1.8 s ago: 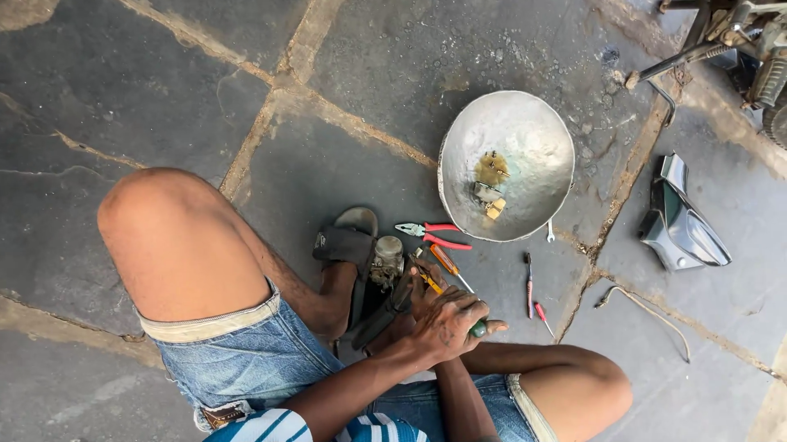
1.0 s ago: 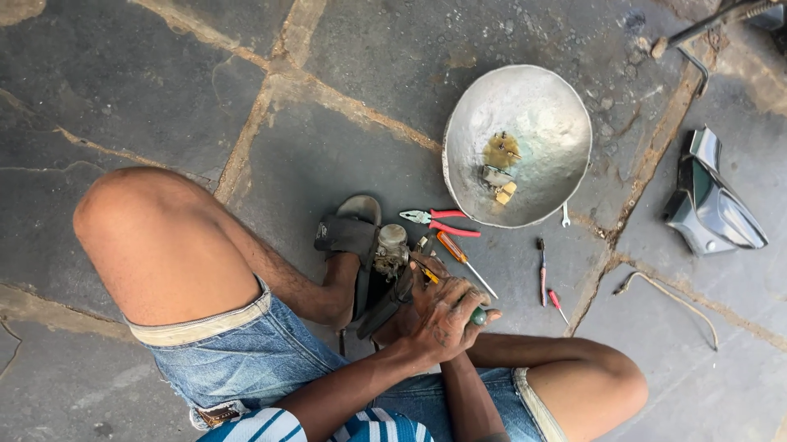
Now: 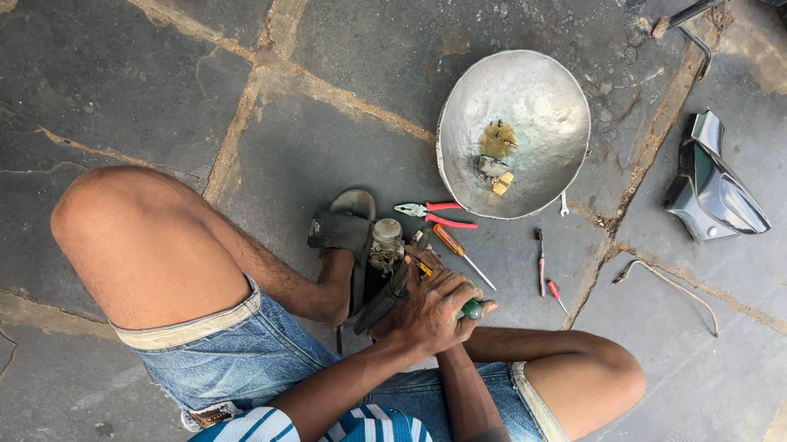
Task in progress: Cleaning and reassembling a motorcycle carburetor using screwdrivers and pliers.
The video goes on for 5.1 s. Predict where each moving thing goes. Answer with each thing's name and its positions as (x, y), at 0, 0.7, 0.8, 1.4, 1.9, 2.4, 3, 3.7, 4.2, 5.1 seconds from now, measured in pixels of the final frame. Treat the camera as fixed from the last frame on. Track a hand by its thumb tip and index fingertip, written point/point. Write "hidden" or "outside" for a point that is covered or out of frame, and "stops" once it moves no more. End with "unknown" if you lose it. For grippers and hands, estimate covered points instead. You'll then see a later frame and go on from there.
green-handled screwdriver: (471, 308) (454, 352) (453, 354) (458, 342) (461, 339) (464, 317) (463, 304) (467, 304) (468, 304) (458, 309)
red-handled pliers: (433, 212) (433, 212) (426, 215) (464, 241) (487, 278) (422, 270) (416, 260) (422, 257) (421, 255) (507, 335)
left hand: (486, 302)/(471, 291) (487, 339)/(456, 341) (486, 338)/(457, 339) (486, 327)/(461, 330) (490, 325)/(462, 330) (491, 309)/(466, 304) (487, 296)/(464, 292) (486, 302)/(464, 301) (476, 304)/(466, 296) (469, 298)/(462, 301)
right hand: (404, 261)/(408, 250) (444, 239)/(437, 210) (435, 234)/(431, 202) (453, 249)/(467, 247) (475, 269)/(484, 257) (415, 265)/(416, 249) (415, 263)/(422, 250) (471, 294)/(473, 282) (450, 270)/(450, 261) (526, 321)/(515, 299)

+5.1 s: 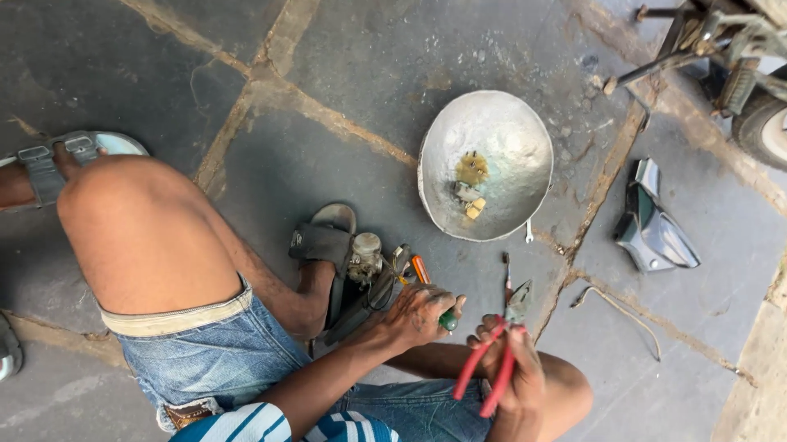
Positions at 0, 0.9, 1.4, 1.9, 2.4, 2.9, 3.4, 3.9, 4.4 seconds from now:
green-handled screwdriver: (448, 319) (447, 318) (444, 308) (445, 322) (448, 313) (449, 312) (450, 312) (451, 308) (457, 306)
red-handled pliers: (502, 338) (452, 336) (456, 373) (501, 365) (488, 357) stops
left hand: (459, 309)/(451, 311) (459, 319)/(448, 310) (456, 299)/(446, 304) (464, 307)/(447, 320) (462, 300)/(451, 308) (463, 300)/(451, 307) (463, 298)/(451, 307) (465, 295)/(454, 305) (475, 292)/(453, 301)
right hand: (511, 333)/(501, 313) (426, 365)/(467, 330) (441, 365)/(456, 348) (463, 374)/(525, 352) (458, 368)/(507, 343) stops

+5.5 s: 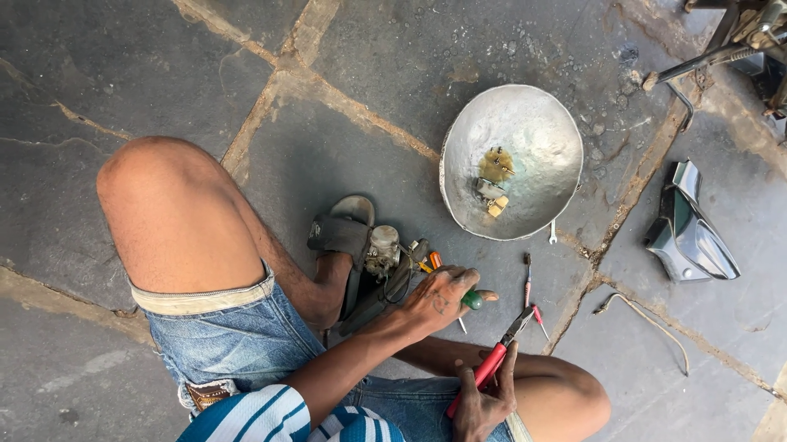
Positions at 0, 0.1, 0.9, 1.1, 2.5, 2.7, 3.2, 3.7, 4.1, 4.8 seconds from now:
green-handled screwdriver: (471, 300) (472, 298) (472, 297) (471, 297) (474, 290) (478, 280) (479, 281) (479, 282) (469, 300) (470, 285)
red-handled pliers: (494, 357) (494, 355) (493, 356) (493, 355) (493, 351) (497, 339) (495, 313) (530, 333) (520, 363) (529, 370)
left hand: (479, 298)/(468, 288) (478, 299)/(469, 287) (482, 297)/(468, 286) (481, 299)/(463, 292) (475, 290)/(470, 282) (485, 278)/(480, 270) (481, 279)/(477, 273) (478, 279)/(480, 266) (471, 293)/(481, 278) (480, 282)/(472, 277)
right hand: (460, 364)/(514, 343) (460, 364)/(514, 342) (459, 364)/(513, 342) (460, 364)/(514, 342) (460, 363)/(512, 337) (464, 358)/(515, 322) (467, 346)/(512, 298) (500, 360)/(553, 321) (484, 401)/(548, 370) (487, 385)/(545, 356)

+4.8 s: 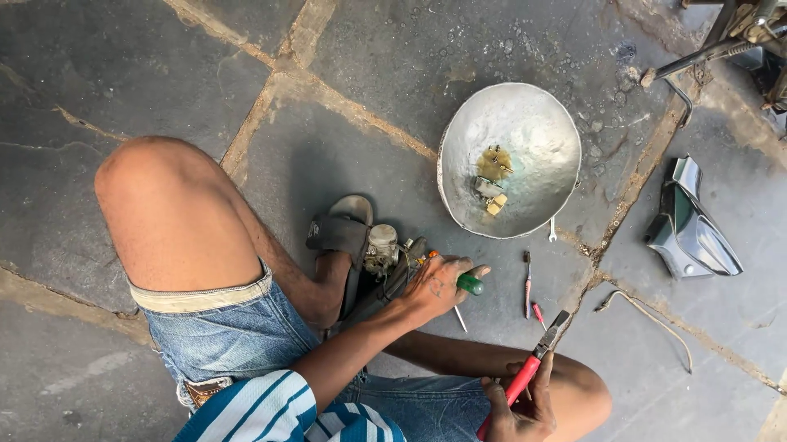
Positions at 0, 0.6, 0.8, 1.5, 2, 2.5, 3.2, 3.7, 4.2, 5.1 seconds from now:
red-handled pliers: (529, 368) (511, 352) (498, 330) (479, 314) (536, 350) (513, 366) (506, 361) (502, 359) (494, 338) (484, 327)
right hand: (487, 383)/(545, 354) (475, 369)/(531, 336) (471, 359)/(516, 316) (464, 350)/(497, 306) (507, 361)/(549, 334) (476, 385)/(532, 356) (469, 384)/(524, 350) (464, 382)/(519, 348) (466, 370)/(514, 327) (468, 367)/(497, 316)

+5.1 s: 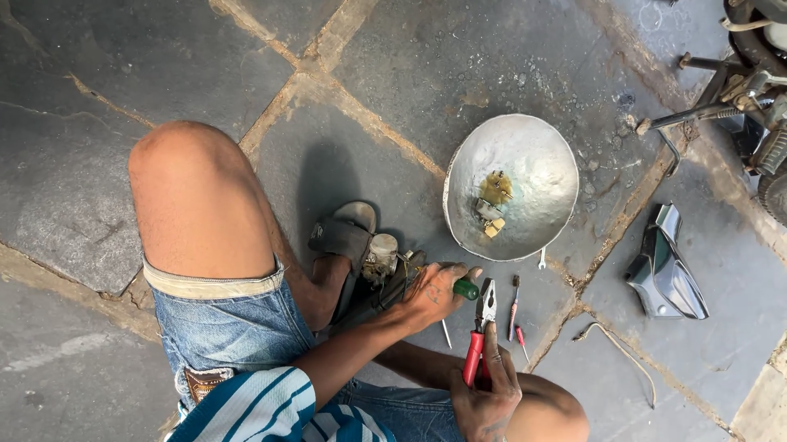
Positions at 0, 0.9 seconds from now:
red-handled pliers: (480, 334) (484, 317)
right hand: (459, 372)/(493, 324) (457, 353)/(495, 307)

